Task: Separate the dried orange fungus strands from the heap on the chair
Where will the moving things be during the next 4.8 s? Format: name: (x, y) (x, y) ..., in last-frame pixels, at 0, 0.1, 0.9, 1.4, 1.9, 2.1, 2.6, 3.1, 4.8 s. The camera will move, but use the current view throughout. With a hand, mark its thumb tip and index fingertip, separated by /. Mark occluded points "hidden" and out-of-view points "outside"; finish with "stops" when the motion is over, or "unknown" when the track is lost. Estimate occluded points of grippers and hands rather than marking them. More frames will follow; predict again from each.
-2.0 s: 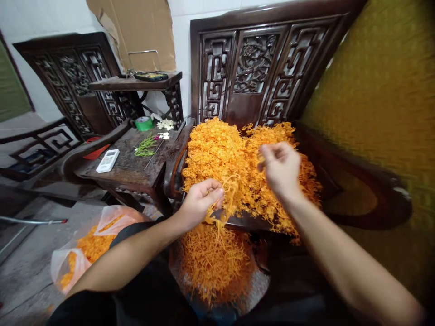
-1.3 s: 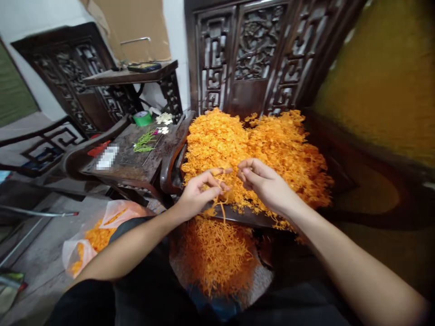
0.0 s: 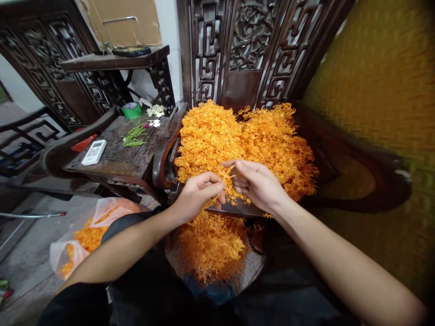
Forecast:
orange branching strand: (221, 195) (224, 192) (208, 187) (211, 182) (207, 180) (218, 177) (214, 185) (217, 172) (242, 220)
left hand: (226, 185)/(223, 190) (225, 185)/(224, 190) (207, 160)/(203, 163) (206, 151)/(205, 155) (200, 146)/(199, 150) (213, 151)/(211, 155) (212, 152)/(216, 149) (202, 145)/(205, 148) (248, 206)/(252, 211)
right hand: (233, 164)/(225, 166) (228, 169)/(218, 168) (217, 183)/(211, 176) (209, 180)/(212, 179) (213, 203)/(221, 213) (230, 178)/(229, 178) (219, 179)/(229, 190) (240, 170)/(237, 171) unknown

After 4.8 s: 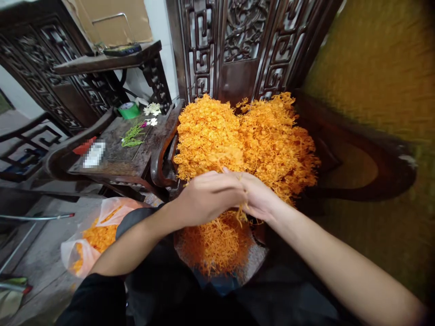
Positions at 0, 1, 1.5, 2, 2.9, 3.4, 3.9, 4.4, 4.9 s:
orange branching strand: (238, 214) (206, 182) (226, 190) (212, 183) (190, 176) (228, 182) (213, 185) (203, 184) (202, 191)
left hand: (243, 200)/(247, 204) (211, 166)/(206, 172) (222, 178)/(220, 174) (214, 161)/(216, 170) (189, 144)/(193, 152) (223, 169)/(224, 168) (205, 157)/(206, 161) (197, 157)/(201, 161) (210, 161)/(213, 174)

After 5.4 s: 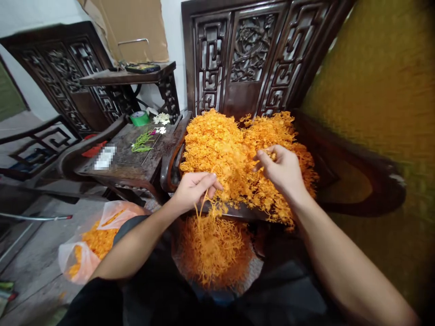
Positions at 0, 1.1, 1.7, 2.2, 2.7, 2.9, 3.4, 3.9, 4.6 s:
orange branching strand: (207, 206) (211, 205) (197, 214) (221, 218) (198, 222) (189, 217) (190, 231) (196, 244) (194, 211)
left hand: (217, 176)/(220, 193) (221, 173)/(217, 188) (219, 175)/(213, 192) (237, 180)/(228, 196) (238, 192)/(226, 206) (226, 194)/(217, 206) (227, 217)/(219, 227) (227, 225)/(217, 235) (201, 162)/(201, 178)
right hand: (253, 155)/(254, 159) (221, 177)/(226, 182) (239, 170)/(236, 167) (237, 163)/(238, 170) (269, 134)/(265, 149) (241, 160)/(243, 163) (226, 177)/(233, 181) (221, 150)/(223, 147) (215, 142)/(214, 136)

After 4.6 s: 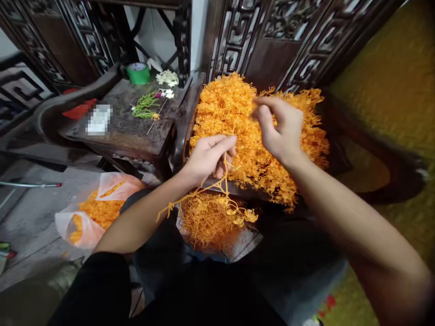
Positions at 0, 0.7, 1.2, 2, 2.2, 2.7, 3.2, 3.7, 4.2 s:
orange branching strand: (221, 192) (283, 191) (304, 189) (273, 158) (280, 154) (290, 152) (258, 164) (247, 161) (259, 162)
small orange floret: (156, 117) hidden hidden hidden (258, 63) hidden hidden hidden hidden
left hand: (236, 136)/(232, 155) (170, 114)/(166, 116) unknown
right hand: (256, 111)/(247, 105) (293, 176)/(288, 173) (313, 181)/(308, 176) (290, 161)/(284, 159) (297, 151)/(291, 147) (306, 152)/(298, 149) (267, 172)/(259, 167) (270, 154)/(288, 132) (276, 144)/(271, 138)

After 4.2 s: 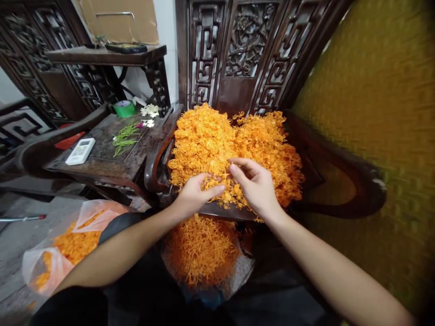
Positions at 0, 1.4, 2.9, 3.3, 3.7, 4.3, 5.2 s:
orange branching strand: (221, 186) (221, 205) (219, 205) (221, 210) (217, 202) (209, 196) (205, 189)
left hand: (226, 188)/(221, 184) (223, 200)/(215, 210) (211, 200)/(202, 209) (215, 206)/(201, 213) (212, 196)/(200, 207) (210, 190)/(201, 201) (209, 176)/(203, 177)
right hand: (230, 169)/(229, 163) (215, 180)/(219, 183) (266, 153)/(269, 165) (218, 184)/(214, 183) (250, 149)/(255, 160) (215, 178)/(225, 185) (244, 159)/(246, 164)

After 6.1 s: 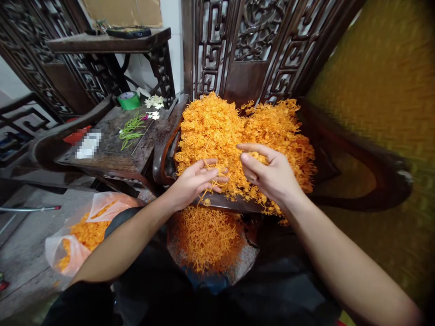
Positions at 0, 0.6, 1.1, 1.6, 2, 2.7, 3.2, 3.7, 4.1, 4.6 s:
orange branching strand: (211, 184) (217, 184) (229, 178) (194, 177) (216, 169) (210, 178) (226, 212) (237, 225) (238, 237) (212, 236)
left hand: (223, 173)/(220, 163) (229, 172)/(224, 171) (229, 176)/(221, 175) (198, 151)/(193, 150) (205, 145)/(200, 145) (215, 151)/(209, 153) (249, 212)/(238, 220) (232, 242)/(228, 243) (233, 236)/(229, 238) (215, 237)/(216, 234)
right hand: (241, 157)/(237, 149) (224, 179)/(225, 175) (250, 176)/(239, 171) (289, 139)/(289, 138) (258, 155)/(252, 154) (231, 178)/(228, 179) (250, 149)/(255, 156) (191, 108)/(202, 104) (190, 111)/(189, 99) (283, 154)/(290, 149)

